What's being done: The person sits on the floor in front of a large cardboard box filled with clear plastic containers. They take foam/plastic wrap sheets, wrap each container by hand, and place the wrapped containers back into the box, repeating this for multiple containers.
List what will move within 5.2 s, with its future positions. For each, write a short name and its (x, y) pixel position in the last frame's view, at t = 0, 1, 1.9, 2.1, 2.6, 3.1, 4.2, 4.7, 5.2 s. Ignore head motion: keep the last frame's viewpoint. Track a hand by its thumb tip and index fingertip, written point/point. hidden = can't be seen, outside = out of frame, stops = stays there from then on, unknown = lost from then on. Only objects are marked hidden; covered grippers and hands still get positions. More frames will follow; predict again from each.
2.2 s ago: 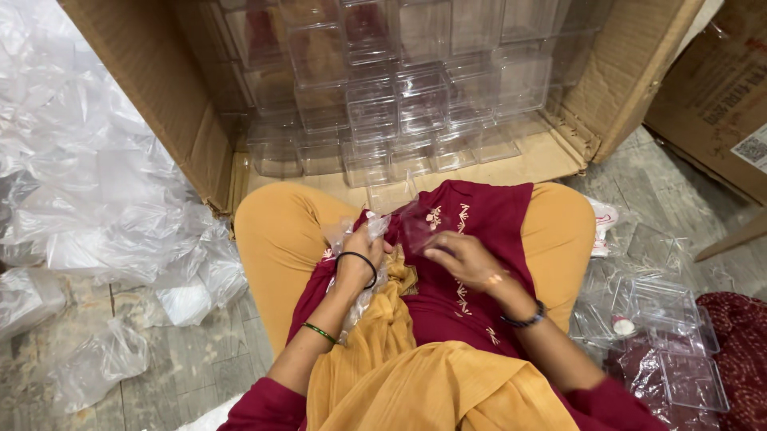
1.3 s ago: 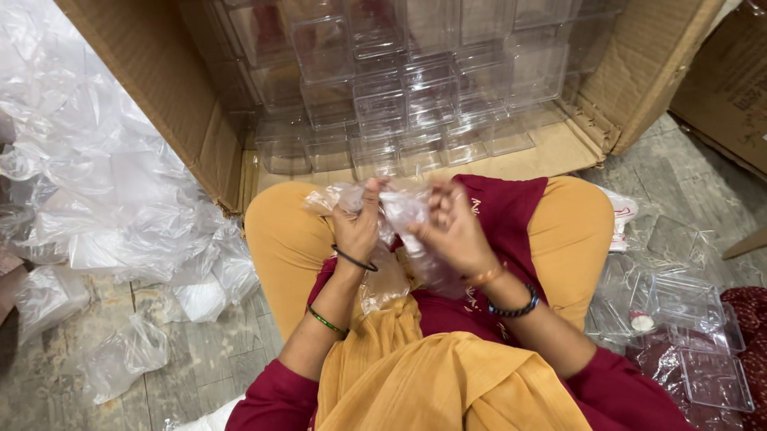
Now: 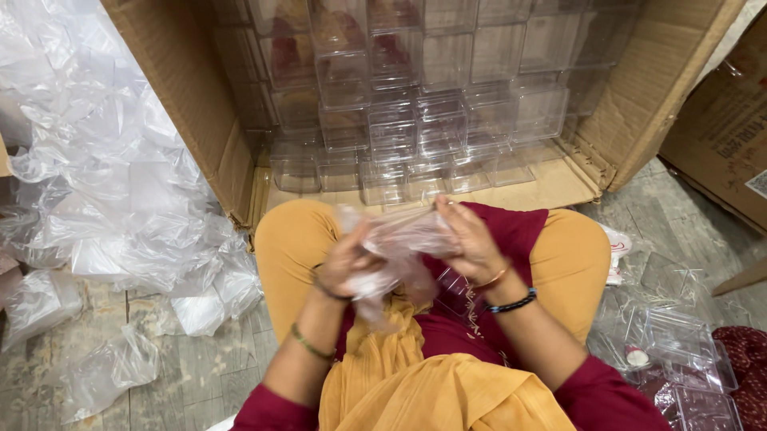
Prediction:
thin clear plastic bag: (405, 237) (388, 155) (368, 286) (171, 220) (118, 136) hidden hidden hidden hidden
thin clear plastic bag: (372, 293) hidden (339, 348) (253, 303) (296, 275) (355, 237) (402, 269) (409, 275) (427, 169)
clear plastic container: (393, 132) (391, 139) (359, 292) (167, 220) (111, 135) hidden hidden hidden hidden
left hand: (367, 222)/(380, 232) (357, 118)/(364, 132) (323, 289)/(335, 275) (160, 241)/(180, 240) (136, 130)/(152, 138) (289, 174)/(319, 154) (395, 217)/(390, 214) (372, 226)/(386, 223) (406, 115)/(404, 119)
right hand: (441, 203)/(432, 216) (412, 115)/(411, 127) (319, 251)/(320, 255) (342, 252)/(345, 247) (356, 237)/(362, 221) (368, 264)/(376, 226) (425, 210)/(420, 207) (446, 221)/(441, 223) (458, 123)/(459, 107)

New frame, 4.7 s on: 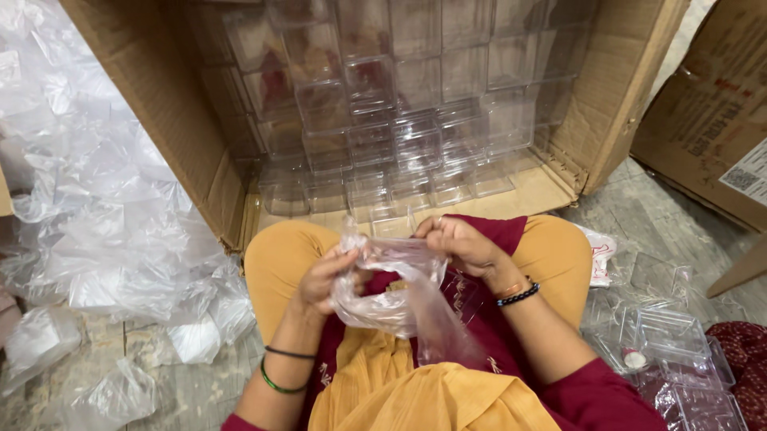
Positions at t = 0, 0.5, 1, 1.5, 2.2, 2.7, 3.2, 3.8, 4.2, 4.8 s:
thin clear plastic bag: (395, 287) (412, 185) (412, 176) (322, 248) (294, 315) (117, 124) hidden hidden hidden hidden
thin clear plastic bag: hidden hidden hidden hidden hidden hidden (277, 223) (380, 246) (392, 247) (453, 163)
clear plastic container: (417, 141) (417, 141) (411, 151) (321, 238) (287, 308) (117, 121) hidden hidden hidden hidden
left hand: (356, 242)/(369, 238) (388, 136)/(386, 139) (391, 134)/(385, 133) (287, 223)/(297, 223) (258, 302)/(272, 293) (121, 110)/(114, 133) (237, 204)/(263, 182) (375, 212)/(377, 215) (378, 211)/(394, 219) (432, 129)/(432, 131)
right hand: (429, 233)/(425, 235) (437, 140)/(437, 125) (435, 134)/(436, 118) (368, 225)/(359, 236) (298, 266)/(308, 263) (344, 257)/(352, 257) (305, 233)/(302, 205) (400, 214)/(397, 211) (413, 209)/(409, 215) (479, 127)/(482, 124)

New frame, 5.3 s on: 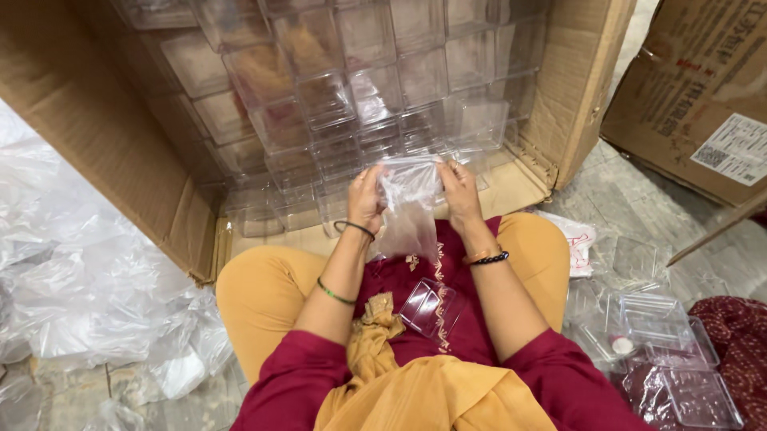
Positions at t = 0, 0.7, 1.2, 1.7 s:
thin clear plastic bag: (409, 201) (172, 251) hidden hidden
clear plastic container: (411, 182) (177, 249) hidden hidden
left hand: (381, 164)/(385, 166) (157, 282)/(180, 264) outside/(59, 252) unknown
right hand: (440, 159)/(438, 168) (417, 171)/(434, 155) (389, 170)/(422, 123) (328, 230)/(330, 187)

